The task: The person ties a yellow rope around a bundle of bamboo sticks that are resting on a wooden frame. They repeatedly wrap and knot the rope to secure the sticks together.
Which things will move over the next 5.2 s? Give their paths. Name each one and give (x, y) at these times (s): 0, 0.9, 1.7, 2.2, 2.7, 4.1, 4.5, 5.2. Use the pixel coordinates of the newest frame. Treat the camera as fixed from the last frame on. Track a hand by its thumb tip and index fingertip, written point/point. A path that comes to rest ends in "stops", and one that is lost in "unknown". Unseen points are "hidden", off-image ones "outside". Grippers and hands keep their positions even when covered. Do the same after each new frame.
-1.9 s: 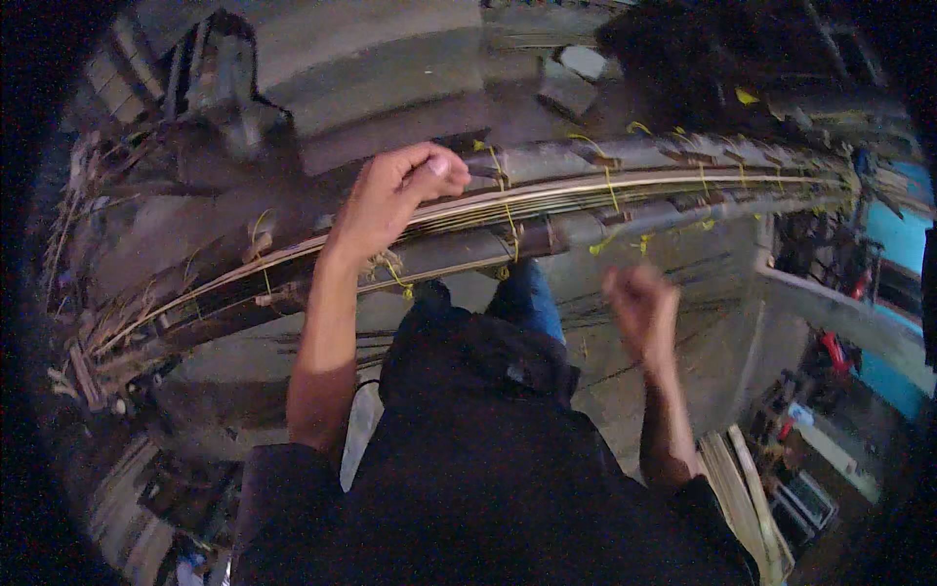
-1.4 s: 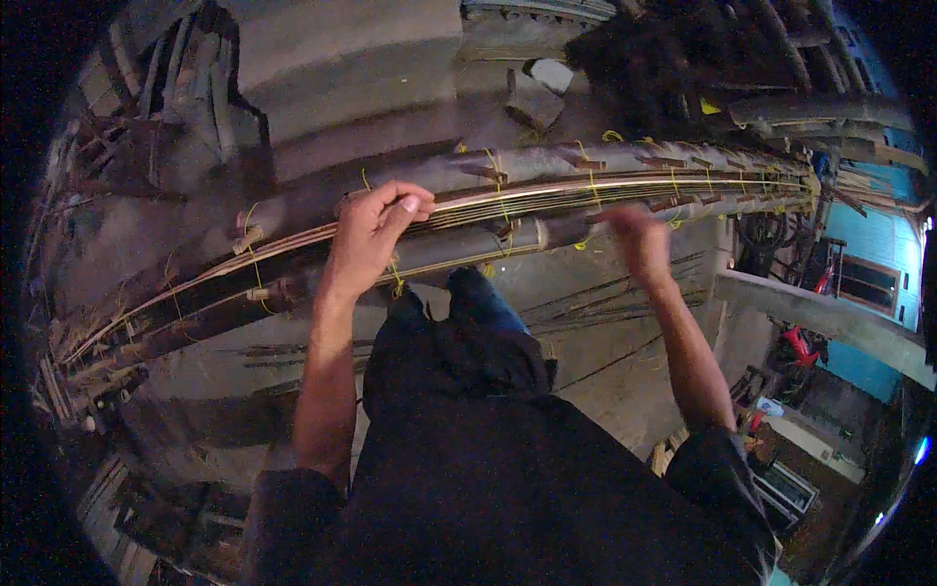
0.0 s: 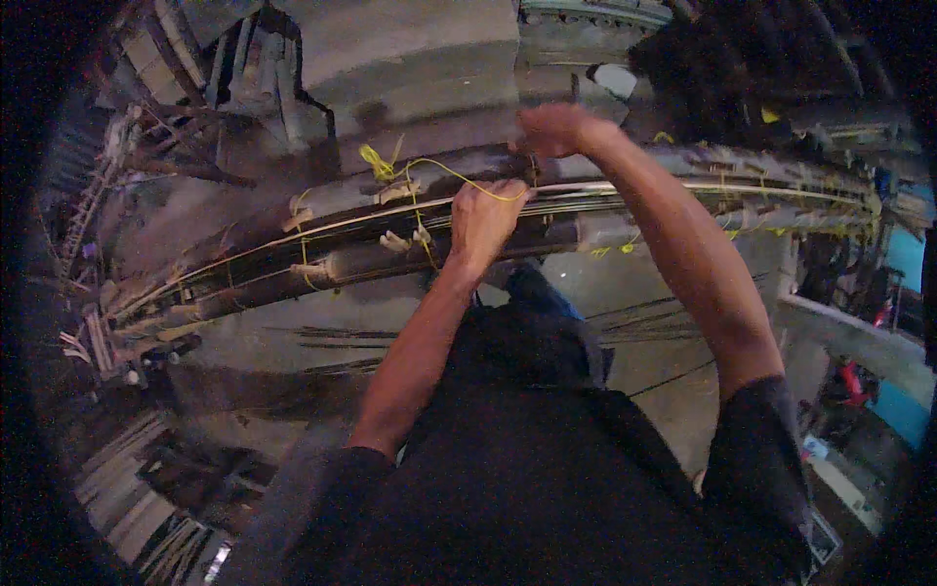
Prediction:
yellow rope: (505, 196) (546, 209) (546, 209) (546, 209) (546, 209) (546, 209) hidden hidden
yellow rope: (417, 217) (417, 217) (369, 216) (417, 214) (238, 275) (135, 285) stops
yellow rope: (303, 246) (303, 246) (303, 246) (303, 246) (303, 246) (282, 267) (274, 247) (274, 247)
yellow rope: (230, 275) (230, 275) (230, 275) (230, 275) (230, 275) hidden (289, 216) (289, 274)
left hand: (525, 201)/(512, 199) (431, 119)/(438, 129) (419, 217)/(416, 220) (422, 111)/(415, 135) (295, 221)/(303, 205) (217, 204)/(228, 195) (246, 251)/(249, 247) (234, 185)/(242, 202)
right hand: (495, 124)/(494, 111) (484, 343)/(473, 308) (391, 191)/(386, 189) (421, 315)/(410, 304) (300, 321)/(301, 315) (264, 335)/(273, 316) (149, 254)/(157, 234) (238, 281)/(227, 265)

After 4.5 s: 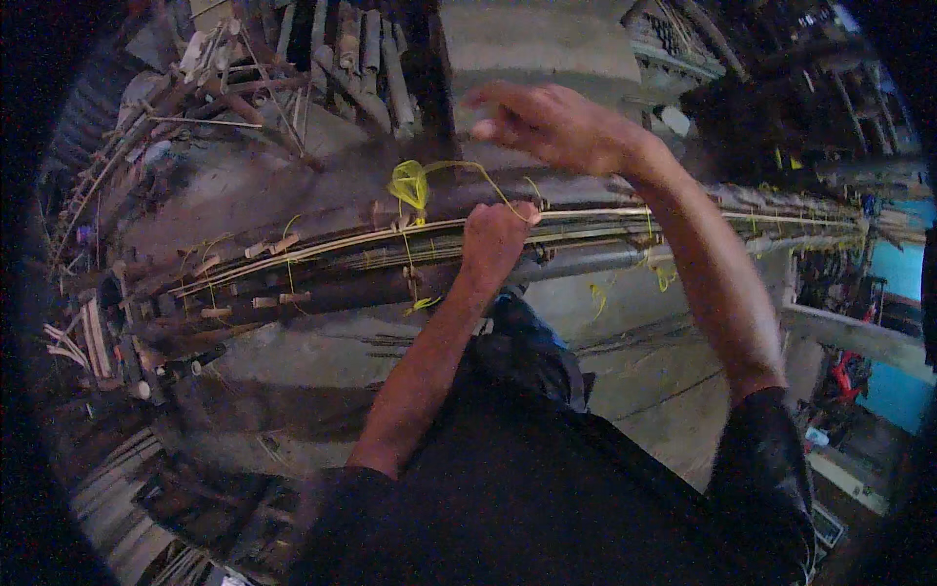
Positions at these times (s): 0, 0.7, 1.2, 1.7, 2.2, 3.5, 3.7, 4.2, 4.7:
yellow rope: (505, 198) (499, 261) (437, 256) (474, 239) (537, 211) (537, 211) (537, 211) (537, 211) hidden
yellow rope: (407, 246) (407, 246) (407, 246) (345, 232) (382, 227) (414, 223) stops
yellow rope: (288, 271) (288, 271) (288, 271) (288, 271) (288, 271) (288, 271) (221, 226) (299, 250) (306, 234)
left hand: (530, 220)/(529, 216) (537, 142)/(529, 164) (370, 181)/(373, 177) (398, 233)/(396, 225) (384, 155)/(388, 171) (311, 251)/(309, 236) (308, 235)/(307, 229) (287, 229)/(295, 230) (273, 142)/(282, 146)
right hand: (486, 164)/(488, 145) (570, 249)/(568, 227) (398, 330)/(404, 326) (363, 166)/(375, 157) (373, 340)/(366, 329) (305, 299)/(306, 289) (192, 218)/(191, 194) (304, 340)/(297, 330) (302, 337)/(290, 313)

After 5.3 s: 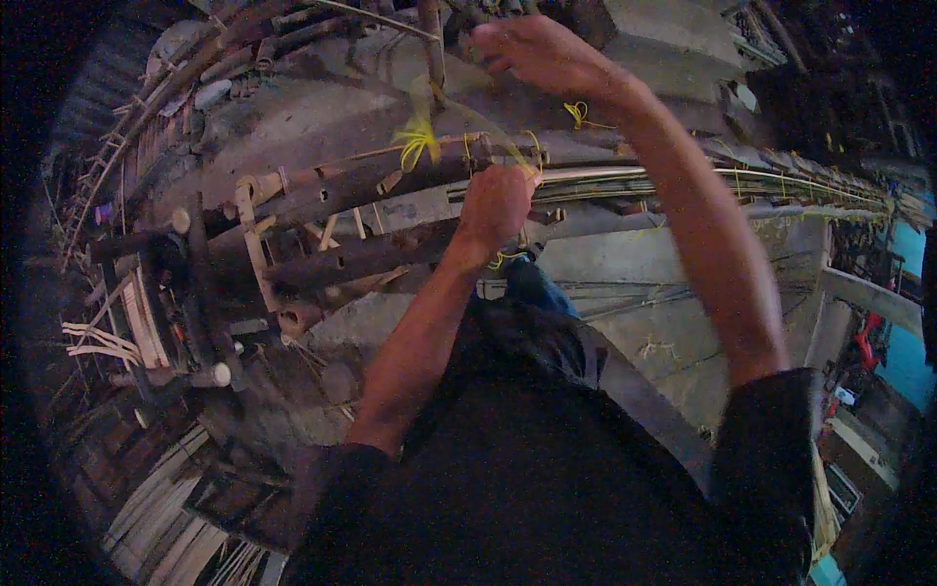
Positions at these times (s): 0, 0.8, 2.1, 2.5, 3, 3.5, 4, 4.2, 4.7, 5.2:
long thin bamboo strip: hidden hidden hidden hidden hidden (630, 331) (702, 355) (767, 353) (816, 294) (779, 219)
yellow rope: (512, 154) (533, 202) (537, 207) (537, 207) hidden hidden hidden hidden hidden hidden
yellow rope: (468, 154) (468, 154) (455, 228) (400, 217) hidden hidden hidden hidden hidden hidden
left hand: (535, 190)/(529, 192) (547, 100)/(540, 117) (474, 133)/(482, 148) (454, 117)/(429, 115) (732, 223)/(737, 204) (733, 252)/(733, 236) (760, 254)/(772, 232) (678, 355)/(685, 334) (654, 298)/(655, 288) (628, 269)/(628, 255)
right hand: (498, 77)/(494, 67) (511, 308)/(506, 294) (419, 307)/(413, 295) (587, 339)/(607, 320) (599, 343)/(597, 344) (636, 331)/(635, 334) (688, 358)/(683, 360) (784, 355)/(783, 357) (851, 294)/(859, 299) (801, 225)/(808, 224)

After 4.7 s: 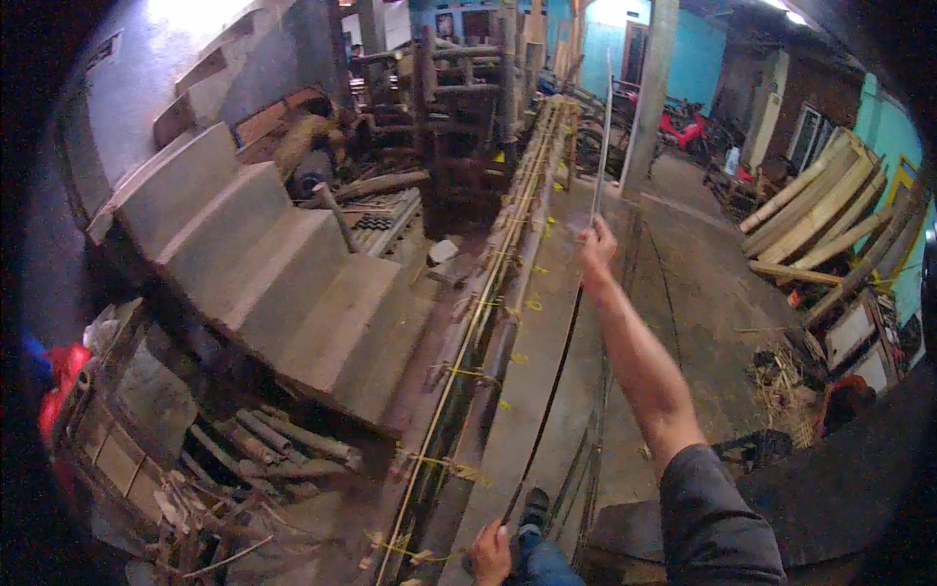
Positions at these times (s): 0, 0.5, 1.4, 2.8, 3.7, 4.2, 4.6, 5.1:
long thin bamboo strip: (581, 286) (479, 341) (481, 308) hidden hidden hidden hidden hidden
left hand: (506, 530)/(500, 520) outside/(423, 575) (322, 552)/(299, 544) (610, 166)/(611, 168) (542, 113)/(539, 116) (544, 107)/(544, 113) (547, 115)/(545, 118) (547, 115)/(545, 119)
right hand: (586, 231)/(594, 213) (499, 298)/(502, 282) (597, 515)/(600, 517) (640, 299)/(640, 303) (563, 132)/(561, 133) (547, 87)/(546, 91) (566, 113)/(562, 116) (531, 96)/(529, 98)

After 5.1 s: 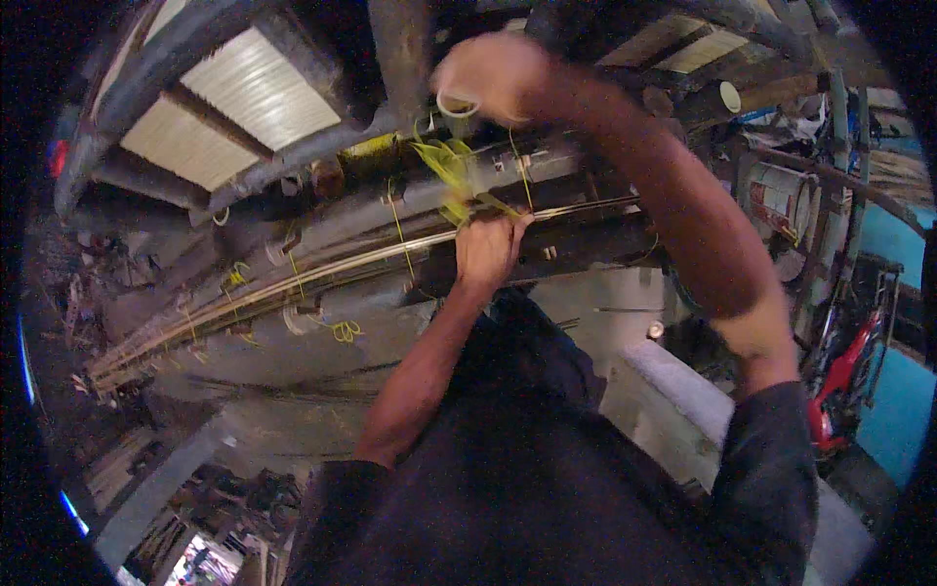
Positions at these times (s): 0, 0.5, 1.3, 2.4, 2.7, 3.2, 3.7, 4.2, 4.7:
yellow rope: (650, 205) (650, 205) (644, 200) (636, 191) (510, 140) (542, 167) (574, 197) (604, 228) (604, 228)
yellow rope: (498, 205) (526, 234) (521, 226) stops
yellow rope: (403, 242) (403, 242) (403, 242) (403, 242) (403, 242) (403, 242) (378, 245) (397, 258) (355, 275)
left hand: (529, 221)/(518, 216) (529, 212)/(522, 214) (554, 142)/(548, 132) (612, 86)/(614, 91) (209, 159)/(219, 139) (417, 262)/(413, 247) (402, 259)/(396, 255) (403, 138)/(405, 162) (211, 233)/(223, 223)
right hand: (446, 129)/(449, 118) (514, 321)/(522, 321) (631, 280)/(630, 265) (607, 295)/(591, 277) (631, 361)/(643, 346) (407, 300)/(410, 290) (354, 216)/(357, 217) (406, 348)/(392, 335) (447, 229)/(459, 223)

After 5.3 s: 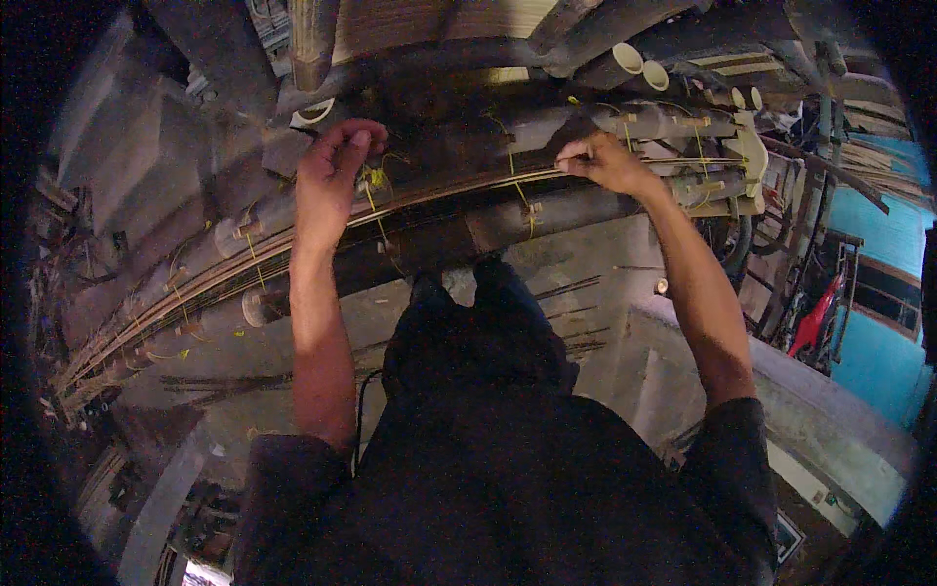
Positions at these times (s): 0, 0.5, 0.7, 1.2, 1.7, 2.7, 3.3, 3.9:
yellow rope: (518, 188) (518, 188) (518, 188) (475, 169) (533, 187) stops
yellow rope: (376, 212) (376, 212) (376, 212) (376, 212) (376, 212) (345, 205) (403, 232) (395, 208)
yellow rope: (255, 261) (255, 261) (255, 261) (255, 261) (255, 261) (255, 261) (255, 261) (286, 255)
left hand: (367, 132)/(379, 128) (412, 162)/(415, 165) (441, 172)/(441, 170) (496, 183)/(486, 181) (529, 133)/(536, 152) (402, 216)/(392, 216) (393, 127)/(405, 142) (238, 199)/(244, 186)
right hand: (567, 159)/(567, 158) (582, 190)/(576, 189) (539, 291)/(523, 288) (444, 123)/(448, 114) (489, 274)/(479, 268) (256, 133)/(268, 131) (380, 336)/(386, 326) (309, 349)/(308, 341)

